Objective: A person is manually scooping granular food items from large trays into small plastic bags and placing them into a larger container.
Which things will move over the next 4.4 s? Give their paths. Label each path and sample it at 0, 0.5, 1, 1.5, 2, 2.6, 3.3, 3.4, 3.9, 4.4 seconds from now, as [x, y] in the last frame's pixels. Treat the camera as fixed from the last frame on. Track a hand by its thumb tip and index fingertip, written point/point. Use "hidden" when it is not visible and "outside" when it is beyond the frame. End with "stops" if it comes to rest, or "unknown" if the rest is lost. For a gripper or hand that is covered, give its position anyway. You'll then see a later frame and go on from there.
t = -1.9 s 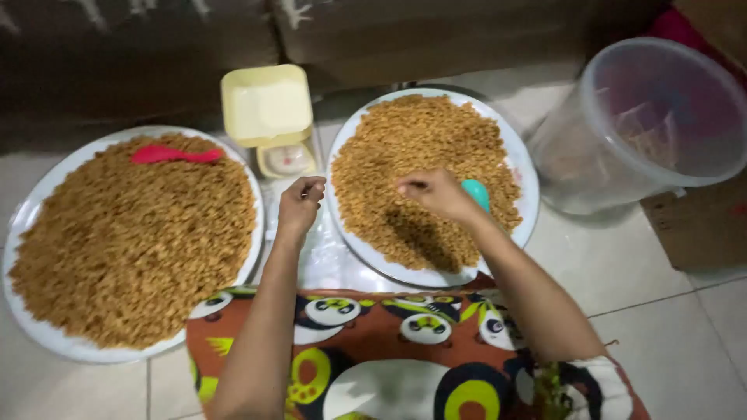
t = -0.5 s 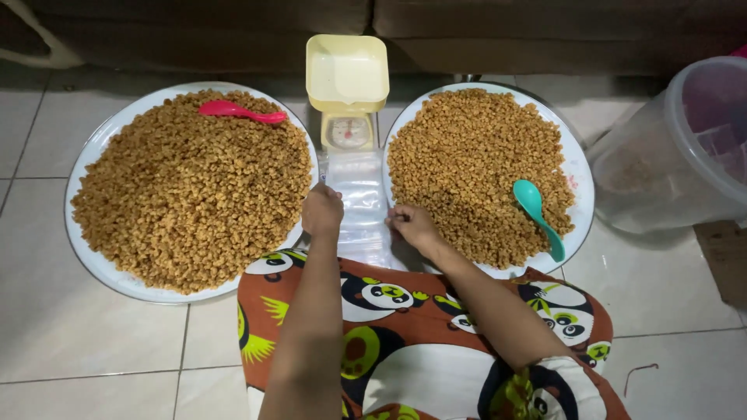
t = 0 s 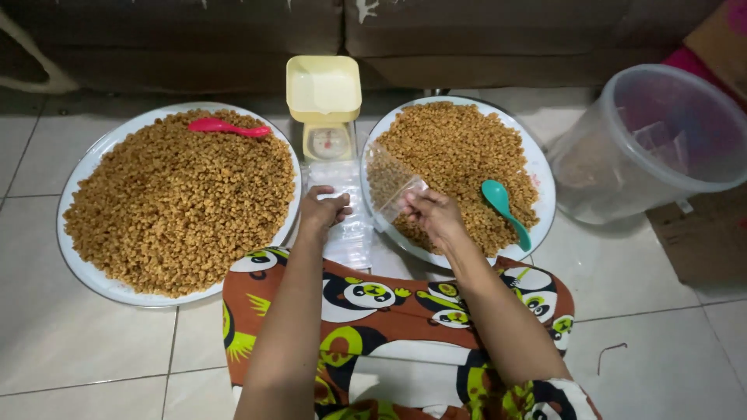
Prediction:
small clear zip bag: [391, 182] [414, 172] [417, 189] [421, 190] [419, 150] [451, 152] [458, 167] [457, 165] [457, 178] [443, 173]
left hand: [345, 198]/[330, 192] [423, 197]/[420, 173] [422, 193]/[413, 174] [413, 186]/[411, 181] [440, 165]/[431, 160] [454, 173]/[443, 181] [453, 172]/[464, 141] [468, 180]/[476, 141] [457, 193]/[459, 157] [452, 190]/[445, 140]
right hand: [408, 196]/[409, 194] [427, 188]/[426, 176] [425, 186]/[423, 175] [425, 185]/[422, 181] [440, 173]/[440, 168] [479, 161]/[477, 157] [469, 176]/[464, 171] [469, 176]/[462, 167] [466, 182]/[459, 167] [510, 238]/[511, 228]

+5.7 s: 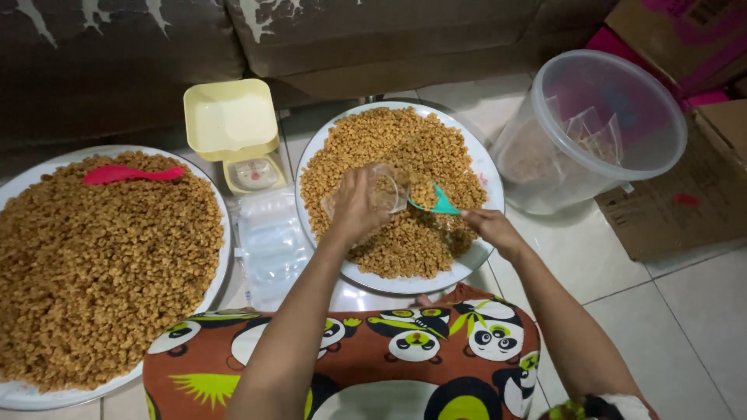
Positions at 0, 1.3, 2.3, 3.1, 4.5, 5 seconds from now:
small clear zip bag: [376, 196] [394, 176] [381, 182] [398, 181] [394, 185] [410, 175]
teal plastic spoon: [444, 207] [476, 193] [459, 194] [453, 152] [445, 220] [463, 226]
left hand: [392, 217]/[376, 171] [411, 191]/[388, 148] [392, 206]/[382, 165] [417, 200]/[402, 160] [416, 190]/[379, 152] [431, 184]/[396, 151]
right hand: [463, 212]/[462, 222] [490, 198]/[501, 200] [475, 207]/[472, 208] [459, 166]/[462, 166] [457, 238]/[459, 236] [438, 191]/[431, 182]

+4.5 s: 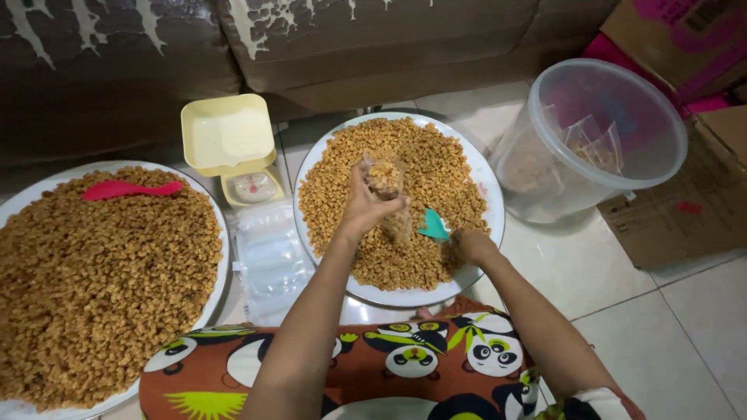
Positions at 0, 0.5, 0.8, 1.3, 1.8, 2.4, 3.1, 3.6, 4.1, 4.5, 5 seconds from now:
small clear zip bag: [388, 196] [403, 186] [406, 191] [401, 188] [403, 188] [406, 174] [412, 174] [416, 169] stops
teal plastic spoon: [439, 231] [446, 248] stops
left hand: [409, 201]/[372, 163] [424, 195]/[389, 162] [388, 179]/[393, 172] [377, 187]/[384, 184] [391, 188]/[396, 185] [355, 188]/[338, 179] [366, 198]/[361, 203] [351, 198]/[359, 200] [372, 196]/[368, 188] [373, 192]/[366, 184] [368, 179]/[365, 174]
right hand: [454, 247]/[456, 244] [432, 201]/[425, 193] [421, 207]/[414, 203] [425, 194]/[423, 187] [419, 193]/[416, 188] [445, 178]/[442, 174] [462, 174]/[462, 174] [470, 170]/[469, 167] [466, 170]/[468, 166] [450, 175]/[448, 171] [451, 175]/[448, 170]

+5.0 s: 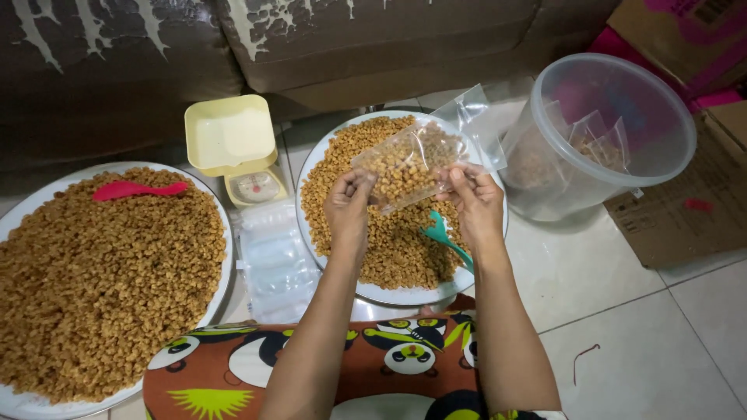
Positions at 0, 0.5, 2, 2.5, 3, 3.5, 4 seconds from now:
small clear zip bag: [423, 157] [422, 159] [408, 140] [392, 132] [394, 136] [414, 146] [414, 146]
left hand: [373, 173]/[370, 168] [370, 175]/[374, 175] [370, 193]/[369, 187] [363, 173]/[364, 170] [370, 180]/[370, 180] [369, 183]/[368, 180] [384, 199]/[383, 197]
right hand: [456, 169]/[454, 164] [454, 170]/[451, 165] [428, 189]/[425, 183] [410, 197]/[412, 184] [421, 190]/[417, 186] [428, 186]/[430, 176] [427, 185]/[423, 180]

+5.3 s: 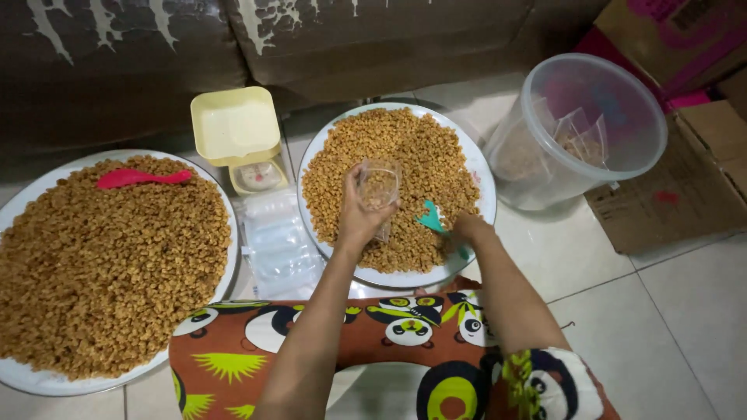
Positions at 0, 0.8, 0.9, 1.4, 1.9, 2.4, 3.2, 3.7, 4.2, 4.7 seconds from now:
small clear zip bag: [378, 195] [380, 203] [378, 202] [393, 186] [400, 181] [404, 180] [379, 172] [388, 181] [403, 177] [407, 176]
teal plastic spoon: [439, 226] [431, 210] [430, 206] [453, 184] [464, 165] [441, 152] [437, 205] [442, 194] [471, 155] [437, 154]
left hand: [404, 209]/[367, 172] [401, 222]/[368, 176] [398, 223]/[368, 179] [400, 213]/[383, 165] [412, 206]/[404, 158] [417, 201]/[405, 154] [406, 188]/[367, 151] [397, 203]/[382, 150] [410, 200]/[403, 153] [418, 199]/[406, 147]
right hand: [454, 250]/[459, 239] [440, 214]/[440, 218] [440, 213]/[438, 214] [477, 192]/[473, 202] [485, 167]/[484, 172] [449, 166]/[458, 166] [452, 213]/[458, 215] [464, 204]/[462, 215] [500, 162]/[496, 172] [446, 177]/[457, 179]

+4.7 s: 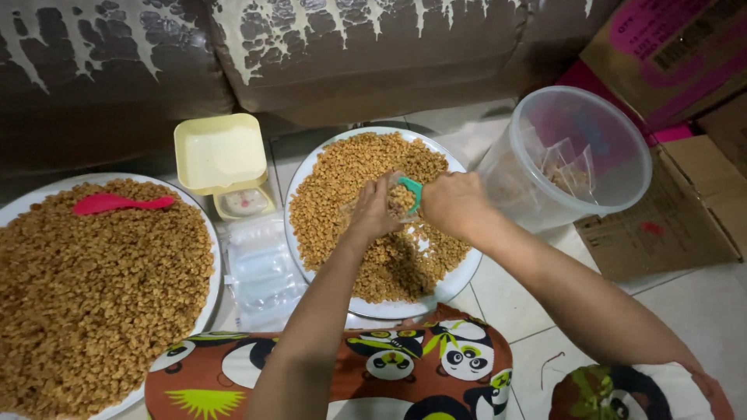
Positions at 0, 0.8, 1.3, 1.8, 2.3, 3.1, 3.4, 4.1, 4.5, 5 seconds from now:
small clear zip bag: [390, 202] [378, 192] [398, 204] [393, 217] [395, 218] [394, 222] [386, 225] [271, 142] [213, 131] [213, 133]
teal plastic spoon: [416, 190] [435, 256] [426, 264] [426, 264] [426, 264] [426, 264] [426, 264] hidden hidden hidden
left hand: [401, 226]/[389, 173] [409, 214]/[362, 170] [397, 207]/[372, 179] [372, 211]/[370, 208] [381, 222]/[381, 221] [372, 213]/[371, 205] [372, 214]/[371, 214] [233, 154]/[235, 145] [178, 145]/[182, 134] [190, 156]/[183, 131]
right hand: [428, 205]/[439, 207] [448, 271]/[447, 269] [413, 217]/[411, 214] [421, 218]/[418, 215] [405, 226]/[403, 225] [419, 216]/[419, 212] [414, 215]/[416, 213] [302, 155]/[296, 148] [245, 140]/[239, 131] [248, 143]/[244, 128]

